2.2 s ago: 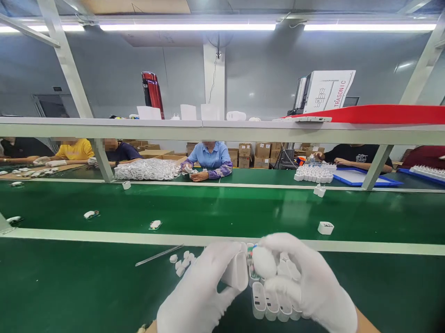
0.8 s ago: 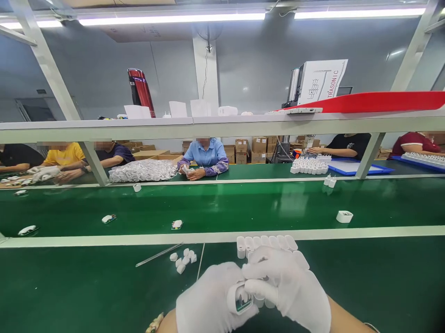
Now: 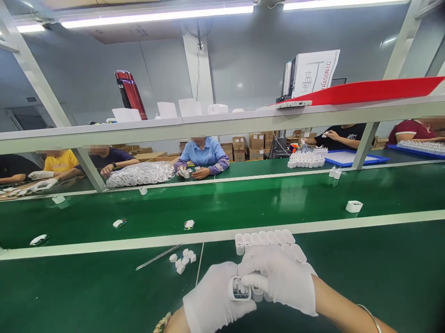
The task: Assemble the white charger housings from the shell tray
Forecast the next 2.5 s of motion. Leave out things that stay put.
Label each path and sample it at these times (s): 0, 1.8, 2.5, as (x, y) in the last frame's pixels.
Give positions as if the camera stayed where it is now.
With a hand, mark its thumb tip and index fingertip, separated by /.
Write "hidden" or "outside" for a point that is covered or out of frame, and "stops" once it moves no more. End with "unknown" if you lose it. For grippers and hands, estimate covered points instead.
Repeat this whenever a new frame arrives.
white charger shell: (240, 289) (292, 212) (292, 212)
white charger shell: (257, 292) (189, 237) (214, 260)
circuit board with white cap: (241, 290) (293, 208) (293, 208)
circuit board with white cap: (189, 225) hidden (233, 257)
left hand: (244, 302)/(238, 293) (202, 243)/(205, 222) (214, 266)/(226, 241)
right hand: (244, 278)/(247, 294) (209, 218)/(212, 220) (245, 270)/(241, 256)

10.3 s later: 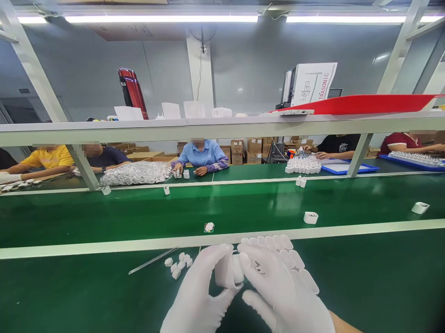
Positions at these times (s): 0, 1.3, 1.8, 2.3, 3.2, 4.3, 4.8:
white charger shell: (225, 271) (253, 320) (246, 311) (250, 311) (253, 308) hidden (308, 218)
white charger shell: (249, 264) (249, 264) (249, 264) (249, 264) (249, 264) (249, 264) (239, 266)
circuit board with white cap: (238, 269) (254, 325) (247, 309) (250, 309) (253, 306) hidden hidden
circuit board with white cap: (209, 227) (209, 227) (209, 227) (209, 227) (209, 227) (209, 227) (283, 221)
right hand: (255, 285)/(240, 258) (249, 326)/(230, 295) (251, 292)/(240, 295) (253, 308)/(252, 317) (253, 301)/(253, 316) (287, 214)/(290, 216) (275, 213)/(274, 210)

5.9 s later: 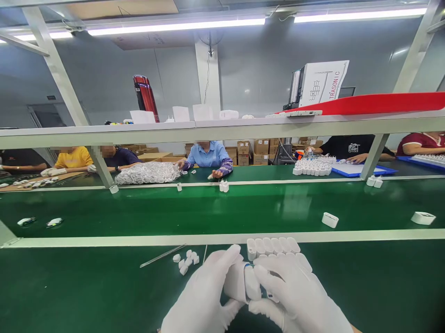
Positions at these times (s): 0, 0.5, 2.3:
white charger shell: (236, 281) (239, 300) hidden
circuit board with white cap: (251, 281) (239, 301) hidden
left hand: (224, 289)/(237, 250) (242, 302)/(248, 256) (232, 274)/(232, 239)
right hand: (251, 301)/(262, 295) (249, 290)/(245, 287) unknown

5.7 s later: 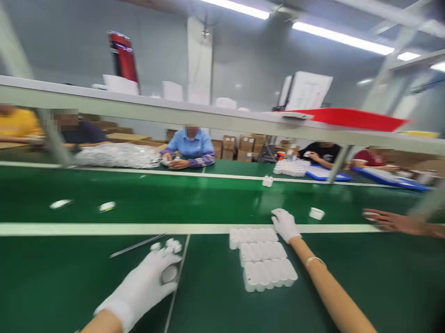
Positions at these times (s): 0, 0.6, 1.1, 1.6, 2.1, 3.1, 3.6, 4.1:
white charger shell: (234, 238) (234, 238) (234, 238) (234, 238) (234, 238) (217, 265) stops
circuit board with white cap: (107, 206) (107, 206) (107, 206) (107, 206) (107, 206) (107, 206) (115, 211) (128, 220)
right hand: (274, 219)/(275, 214) (270, 217)/(270, 213) (271, 216)/(273, 210) (270, 216)/(272, 210) (271, 216)/(272, 211) (231, 205)/(230, 202) unknown

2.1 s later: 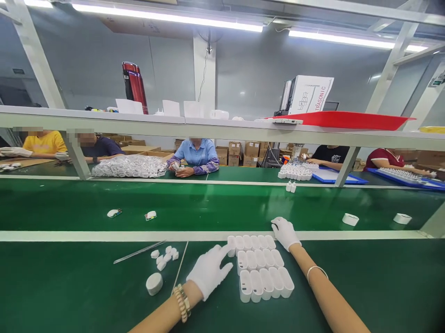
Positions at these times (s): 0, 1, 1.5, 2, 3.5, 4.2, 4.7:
white charger shell: (232, 245) (214, 272) (213, 272) (212, 272) (201, 277) (211, 310) (213, 319)
circuit board with white cap: (151, 216) (151, 216) (147, 218) (142, 222) (200, 267) (207, 298) (211, 307)
left hand: (227, 265)/(232, 252) (224, 288)/(220, 261) unknown
right hand: (273, 222)/(275, 217) (231, 212)/(230, 209) unknown

